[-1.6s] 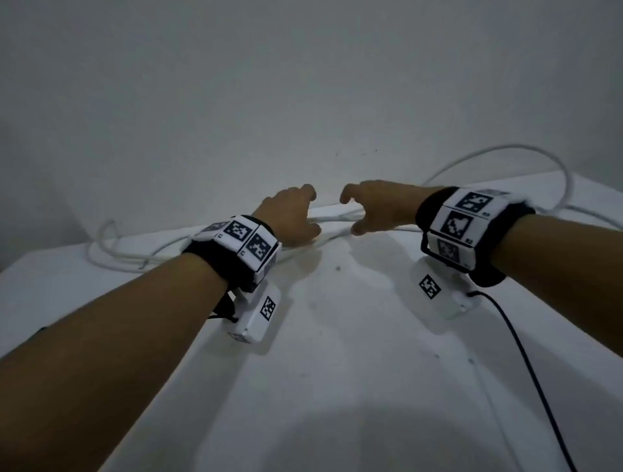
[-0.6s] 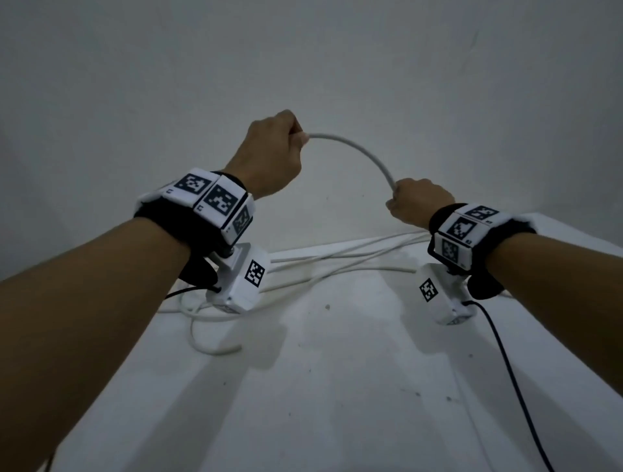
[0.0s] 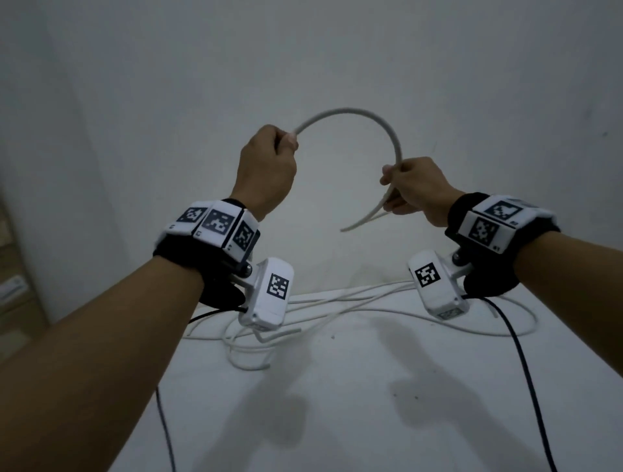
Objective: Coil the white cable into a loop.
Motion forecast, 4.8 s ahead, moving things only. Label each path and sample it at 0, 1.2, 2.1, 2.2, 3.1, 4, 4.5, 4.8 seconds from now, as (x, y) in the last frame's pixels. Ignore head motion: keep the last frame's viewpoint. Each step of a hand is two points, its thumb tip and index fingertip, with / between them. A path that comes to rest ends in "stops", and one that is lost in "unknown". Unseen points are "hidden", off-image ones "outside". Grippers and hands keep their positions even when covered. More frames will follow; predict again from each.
thick white cable: (346, 111) (232, 213) (268, 229) (273, 237) (302, 417) (256, 383) (343, 347) (264, 360)
left hand: (287, 129)/(293, 142) (167, 288)/(181, 304) (227, 278)/(185, 245) (245, 273)/(220, 246) (271, 283)/(273, 304) (231, 274)/(257, 296) (250, 289)/(244, 313) (211, 257)/(201, 284)
right hand: (385, 165)/(380, 182) (320, 357)/(325, 375) (367, 256)/(391, 310) (361, 256)/(389, 308) (375, 279)/(378, 320) (274, 391)/(301, 417) (255, 389)/(277, 426) outside

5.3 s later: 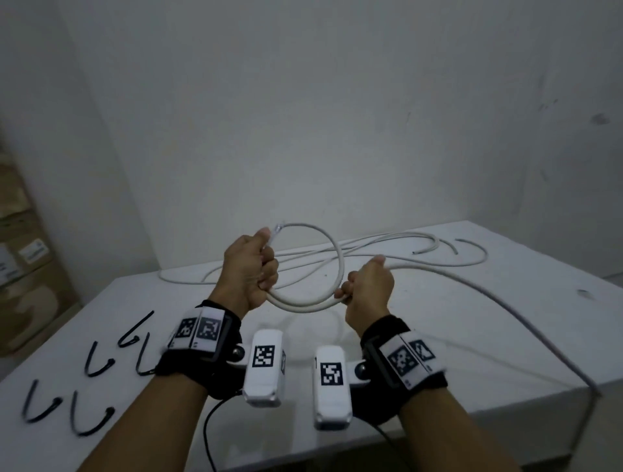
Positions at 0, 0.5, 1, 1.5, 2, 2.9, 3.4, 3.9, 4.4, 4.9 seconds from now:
thick white cable: (307, 308) (312, 303) (345, 385) (327, 366) (338, 383) (348, 365) (345, 343) (337, 347) (335, 337) (307, 296)
left hand: (265, 229)/(257, 243) (267, 218)/(260, 233) (328, 259)/(304, 274) (306, 254)/(282, 271) (340, 285)/(334, 298) (337, 273)/(332, 259) (326, 240)/(322, 256) (321, 244)/(327, 265) (307, 236)/(313, 255) (265, 220)/(272, 234)
right hand: (380, 256)/(358, 262) (464, 256)/(436, 247) (504, 259)/(492, 266) (356, 227)/(347, 244) (325, 265)/(331, 291) (338, 283)/(357, 297) (352, 237)/(368, 257) (347, 237)/(361, 259) (336, 234)/(339, 244) (325, 323)/(330, 313)

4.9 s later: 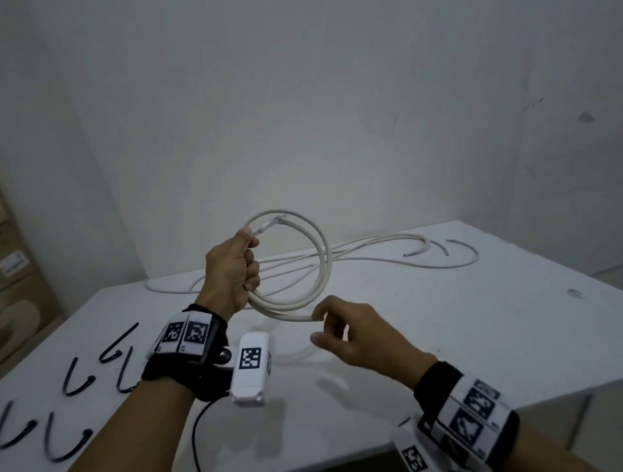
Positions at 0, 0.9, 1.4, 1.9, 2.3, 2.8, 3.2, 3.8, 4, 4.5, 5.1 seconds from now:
thick white cable: (292, 306) (295, 308) (295, 315) (297, 320) (294, 331) (298, 368) (289, 375) (262, 371) (246, 372) (150, 400) (41, 436)
left hand: (248, 228)/(254, 242) (252, 236)/(259, 250) (252, 239)/(257, 254) (255, 240)/(261, 256) (260, 240)/(263, 257) (277, 262)/(281, 284) (258, 264)/(276, 289) (253, 280)/(245, 280) (233, 282)/(222, 287) (138, 290)/(139, 295) (28, 318)/(13, 330)
right hand: (311, 334)/(316, 323) (332, 280)/(314, 286) (313, 291)/(309, 295) (328, 285)/(307, 296) (339, 278)/(331, 287) (288, 281)/(292, 266) (276, 285)/(283, 276) (246, 285)/(248, 276) (228, 288)/(234, 278) (143, 309)/(149, 280) (128, 399)/(137, 388)

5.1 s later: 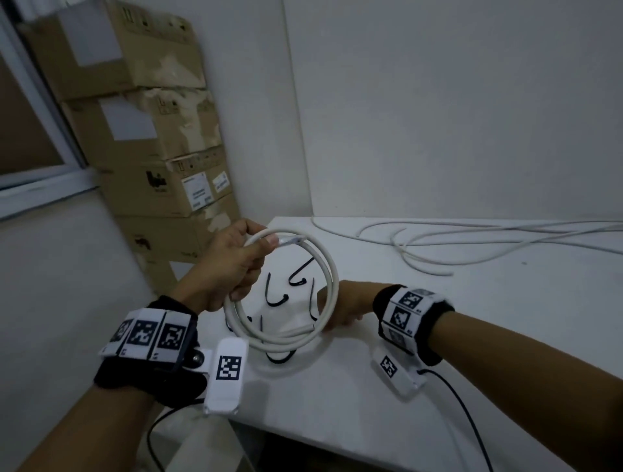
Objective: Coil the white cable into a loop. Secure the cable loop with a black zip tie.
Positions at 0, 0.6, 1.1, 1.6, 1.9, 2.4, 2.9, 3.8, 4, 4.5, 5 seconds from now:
thick white cable: (280, 344) (369, 345) (524, 342) (555, 380) (539, 384) (569, 401) (587, 398) (599, 420) (618, 428) outside (620, 440)
black zip tie: (311, 302) (444, 298) (575, 309) (546, 248) (528, 257) (565, 246) (600, 267) (595, 290) (598, 287) (618, 266) (615, 276)
left hand: (273, 234)/(263, 242) (368, 226)/(357, 233) (537, 213)/(505, 220) (530, 232)/(547, 253) (529, 236)/(543, 247) (563, 250)/(573, 263) (587, 258)/outside (599, 257)/(616, 264) (618, 248)/outside outside outside
right hand: (323, 329)/(336, 324) (456, 303)/(471, 307) (609, 339)/outside (562, 272)/(569, 286) (564, 282)/(572, 278) (613, 249)/(598, 262) outside (611, 258)/outside (607, 253)/(620, 258) outside (612, 209)/outside

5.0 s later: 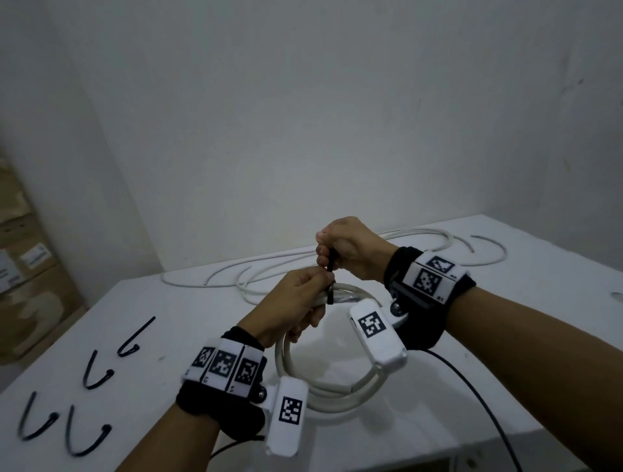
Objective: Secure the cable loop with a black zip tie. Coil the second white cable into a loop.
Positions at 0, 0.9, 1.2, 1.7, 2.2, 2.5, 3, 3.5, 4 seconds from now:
thick white cable: (332, 401) (344, 402) (332, 391) (349, 366) (373, 346) (374, 340) (379, 344) (370, 340) (370, 340)
black zip tie: (330, 282) (330, 272) (324, 265) (343, 247) (374, 279) (372, 281) stops
left hand: (331, 270)/(333, 296) (327, 264)/(336, 281) (321, 260)/(320, 273) (327, 263)/(322, 279) (343, 298)/(339, 296) (339, 302)/(337, 287) (351, 322)/(344, 313) (352, 273)/(344, 268) (357, 261)/(352, 256)
right hand: (320, 237)/(327, 242) (327, 235)/(321, 235) (312, 222)/(314, 233) (349, 254)/(353, 275) (382, 285)/(389, 295) (384, 287)/(393, 288) (410, 306)/(405, 307) (413, 269)/(414, 271) (390, 252)/(392, 245)

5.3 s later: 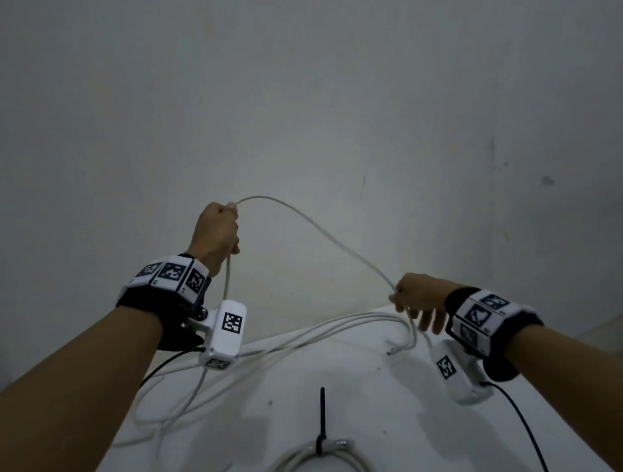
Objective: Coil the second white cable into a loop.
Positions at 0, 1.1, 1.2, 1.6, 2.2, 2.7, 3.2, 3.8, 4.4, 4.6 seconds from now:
thin white cable: (307, 218) (267, 399) (268, 406) (267, 454) (260, 466) (265, 441) (271, 418) (245, 430) (243, 456) (229, 458)
left hand: (232, 200)/(237, 215) (233, 269)/(232, 282) (236, 277)/(235, 289) (237, 289)/(232, 303) (209, 326)/(213, 338) (222, 282)/(230, 298) (195, 318)/(199, 307) (211, 295)/(228, 311) (206, 320)/(226, 324) (200, 325)/(218, 315)
right hand: (391, 296)/(402, 311) (355, 302)/(365, 286) (321, 297)/(322, 282) (282, 285)/(292, 281) (300, 295)/(305, 309) (263, 283)/(267, 292) (268, 295)/(276, 300) (249, 303)/(251, 317) (249, 312)/(246, 326) (249, 338)/(241, 347)

